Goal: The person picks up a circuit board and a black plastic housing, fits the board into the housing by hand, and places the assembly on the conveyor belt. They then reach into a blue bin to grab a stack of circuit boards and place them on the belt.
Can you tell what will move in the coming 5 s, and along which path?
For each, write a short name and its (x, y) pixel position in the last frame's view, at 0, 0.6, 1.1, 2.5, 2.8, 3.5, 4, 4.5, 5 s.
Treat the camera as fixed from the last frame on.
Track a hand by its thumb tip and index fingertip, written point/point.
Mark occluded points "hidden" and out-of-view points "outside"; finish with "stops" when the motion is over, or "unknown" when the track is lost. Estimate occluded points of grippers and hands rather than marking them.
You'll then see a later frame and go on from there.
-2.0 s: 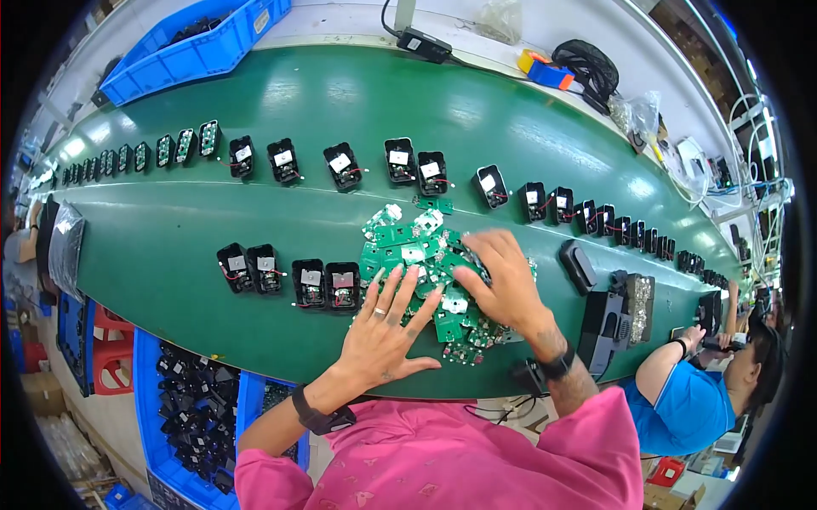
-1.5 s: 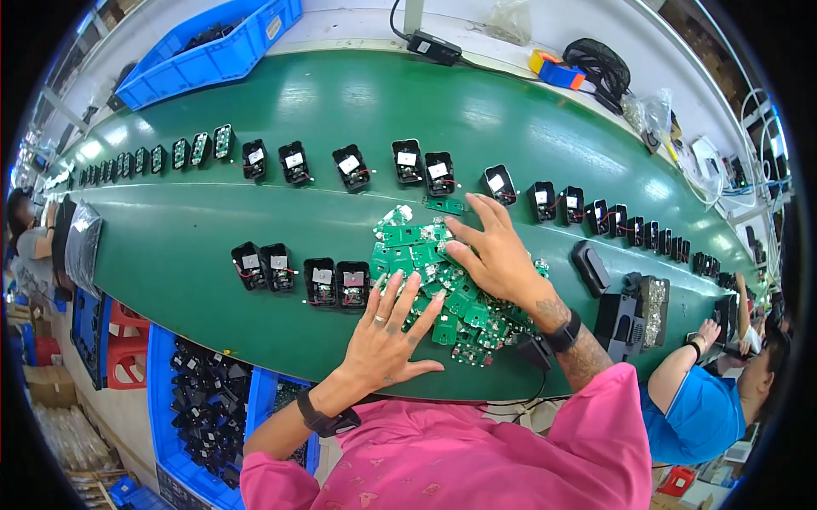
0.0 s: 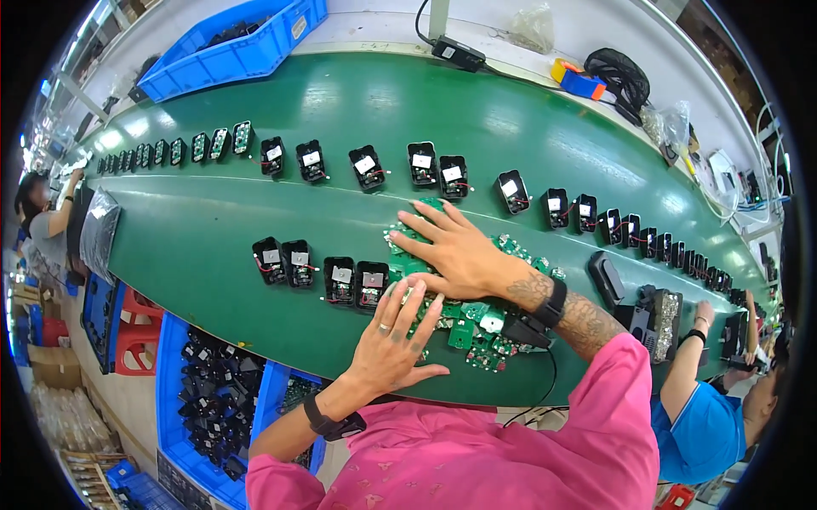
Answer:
pile of green circuit boards: (470, 287) (513, 315) (494, 315) stops
left hand: (449, 370)/(444, 303) (485, 375)/(502, 303) (502, 390)/(510, 321) (321, 441)/(304, 432) (326, 440)/(310, 430) (313, 435)/(309, 434) (329, 438)/(304, 428) (330, 438)/(303, 430) (321, 426)/(303, 420)
right hand: (419, 277)/(401, 234) (508, 302)/(497, 262) (540, 288)/(532, 255) (328, 426)/(322, 413) (328, 430)/(321, 425) (311, 413)/(307, 400) (321, 419)/(309, 408) (325, 423)/(317, 396) (316, 420)/(318, 399)

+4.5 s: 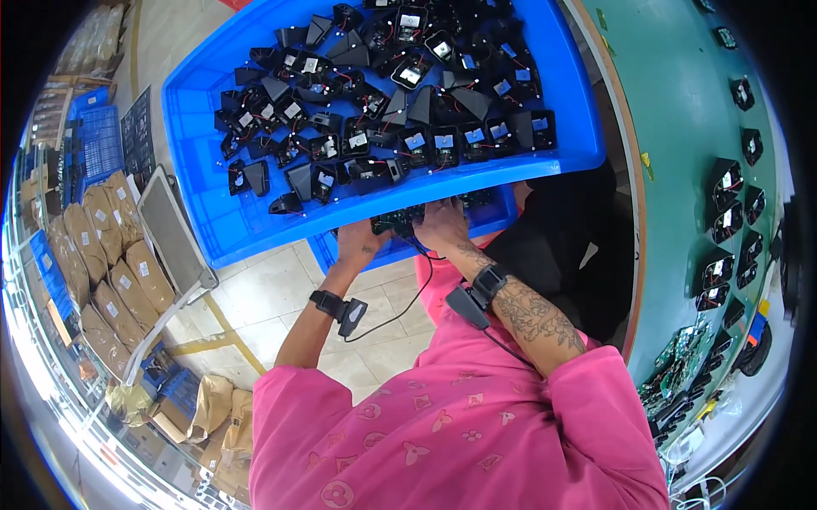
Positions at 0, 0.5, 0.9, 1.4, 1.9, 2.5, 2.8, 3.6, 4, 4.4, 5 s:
stack of green circuit boards: hidden hidden (427, 219) (419, 204) (419, 202) (415, 192) (414, 195) (457, 201) (476, 218) (546, 263) (682, 355)
left hand: (395, 236)/(376, 200) (411, 222)/(395, 193) (383, 191)/(397, 181) (435, 219)/(399, 181) (414, 229)/(384, 201) (428, 289)/(417, 304) (423, 278)/(417, 279) (413, 202)/(415, 191) (443, 193)/(472, 192) (503, 250)/(531, 225) (677, 389)/(698, 308)
right hand: (414, 221)/(434, 187) (408, 208)/(424, 187) (404, 199)/(417, 174) (436, 197)/(429, 196) (436, 212)/(427, 176) (393, 210)/(438, 167) (401, 205)/(430, 177) (474, 187)/(464, 182) (479, 222)/(470, 202) (554, 277)/(546, 231) (677, 362)/(678, 343)

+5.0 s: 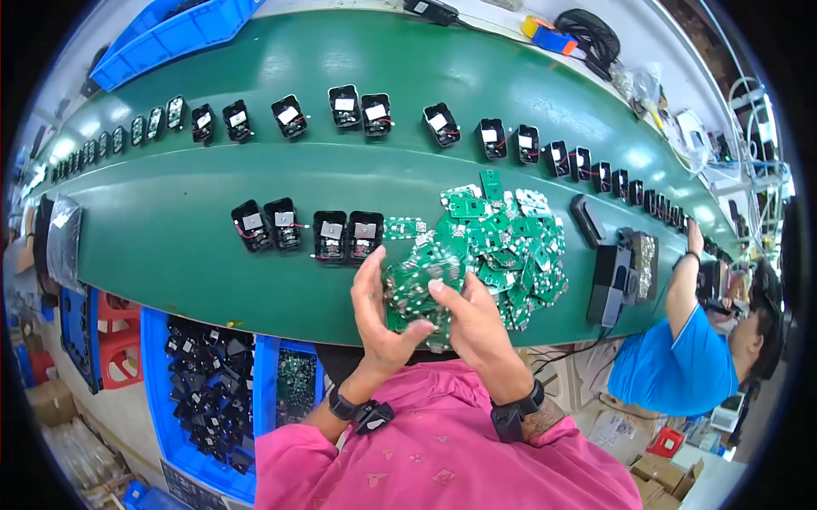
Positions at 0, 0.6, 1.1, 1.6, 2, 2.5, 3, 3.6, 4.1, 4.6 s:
pile of green circuit boards: (508, 249) (488, 241) (483, 253) (472, 257) stops
stack of green circuit boards: (424, 280) (407, 253) hidden hidden hidden hidden hidden hidden hidden hidden
pair of black plastic housings: (267, 224) (267, 224) (267, 224) (265, 190) (206, 256) (250, 461) hidden hidden hidden hidden
pair of black plastic housings: (347, 237) (347, 237) (347, 237) (332, 220) (332, 210) (321, 200) (215, 361) (214, 430) hidden hidden
left hand: (424, 324)/(372, 256) (463, 308)/(441, 249) (383, 307)/(334, 266) (277, 186)/(254, 169) (211, 252)/(201, 243) (256, 450)/(248, 447) (230, 413)/(220, 385) (210, 424)/(206, 422) (191, 434)/(187, 444) (195, 218)/(157, 187)
right hand: (435, 285)/(434, 263) (498, 302)/(493, 257) (443, 317)/(450, 269) (336, 241)/(315, 198) (331, 232)/(319, 194) (309, 207)/(301, 173) (216, 370)/(191, 344) (291, 405)/(248, 380) (342, 348)/(324, 316) (352, 337)/(332, 292)

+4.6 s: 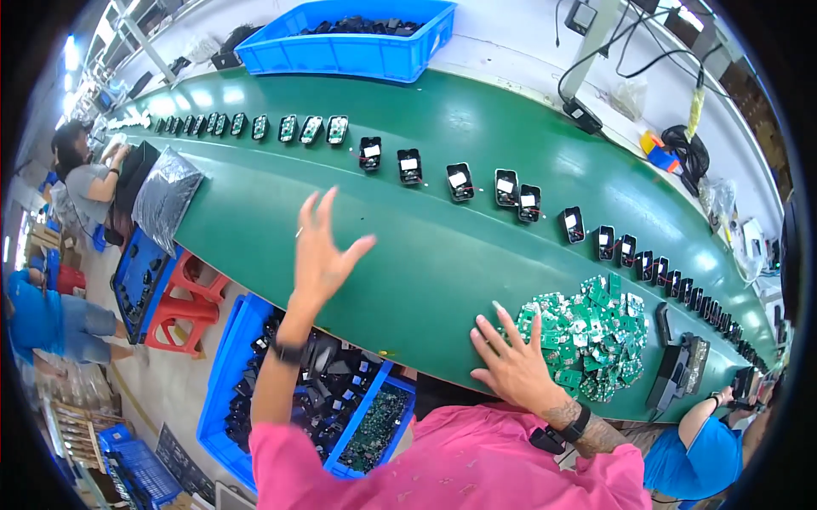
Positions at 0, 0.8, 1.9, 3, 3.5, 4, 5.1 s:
pair of black plastic housings: (389, 161) (362, 152) hidden hidden hidden hidden hidden
bunch of three black plastic housings: (502, 189) (502, 189) (502, 189) (489, 184) (479, 183) (304, 328) hidden
left hand: (366, 239)/(330, 195) (379, 161)/(361, 143) (473, 253)/(438, 200) (498, 199)/(493, 164) (490, 181)/(469, 156) (289, 305)/(283, 303) (557, 243)/(561, 201)
right hand: (477, 380)/(475, 340) (571, 367)/(577, 342) (569, 387)/(573, 370) (615, 368)/(620, 356) (611, 360)/(613, 351) (607, 354)/(606, 346) (558, 307)/(569, 296)

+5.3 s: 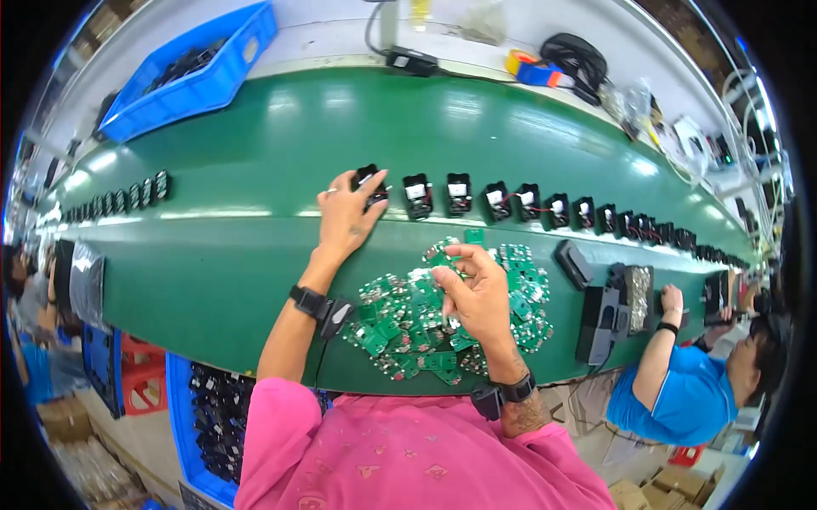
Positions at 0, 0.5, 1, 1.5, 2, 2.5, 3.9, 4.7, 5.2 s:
black plastic housing: (370, 185) (387, 285) (382, 288) (396, 292) (401, 290) (395, 287) (401, 294) stops
green circuit board: (447, 264) (411, 292) (404, 307) (396, 302) (395, 299) (399, 292) (405, 311) (409, 299) (403, 301)
left hand: (383, 204)/(382, 171) (389, 303)/(400, 291) (380, 315)/(393, 290) (401, 313)/(397, 268) (401, 310)/(396, 264) (395, 310)/(384, 261) (411, 325)/(391, 273) (392, 308)/(396, 265) (396, 299)/(389, 272)
right hand: (438, 270)/(445, 250) (429, 300)/(425, 283) (417, 303)/(415, 289) (410, 301)/(407, 284) (414, 302)/(410, 287) (422, 302)/(424, 295) (418, 318)/(426, 312) (420, 312)/(424, 322) (415, 308)/(426, 310)

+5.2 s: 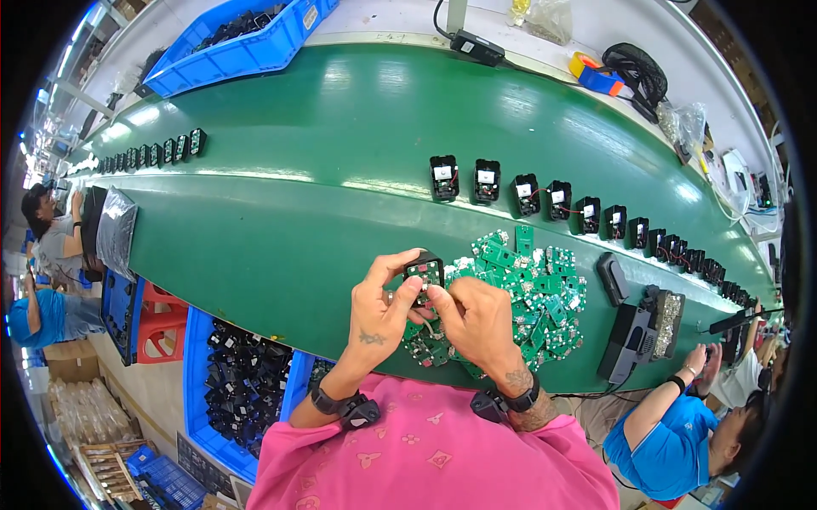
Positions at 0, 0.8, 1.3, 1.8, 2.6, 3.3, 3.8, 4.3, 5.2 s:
black plastic housing: (424, 280) (430, 238) (379, 149) stops
black plastic housing: (443, 177) (443, 177) (443, 177) (426, 186) (443, 253) (473, 266) (455, 261) (448, 268) (433, 275)
green circuit board: (424, 283) (430, 240) (378, 148) stops
green circuit board: hidden hidden (452, 271) (469, 258) (446, 276) (454, 278) (444, 278) (444, 283) (437, 286)
left hand: (418, 281)/(415, 252) (420, 229)/(422, 214) (390, 151)/(373, 119) (437, 216)/(432, 167) (433, 280)/(441, 261) (454, 289)/(456, 246) (434, 289)/(436, 251) (429, 299)/(442, 264) (423, 309)/(412, 266)
right hand: (437, 293)/(448, 298) (438, 241)/(440, 213) (444, 291)/(447, 269) (471, 257)/(473, 244) (458, 272)/(453, 260) (461, 280)/(458, 266) (456, 290)/(461, 288) (449, 298)/(454, 297) (449, 287)/(448, 283)

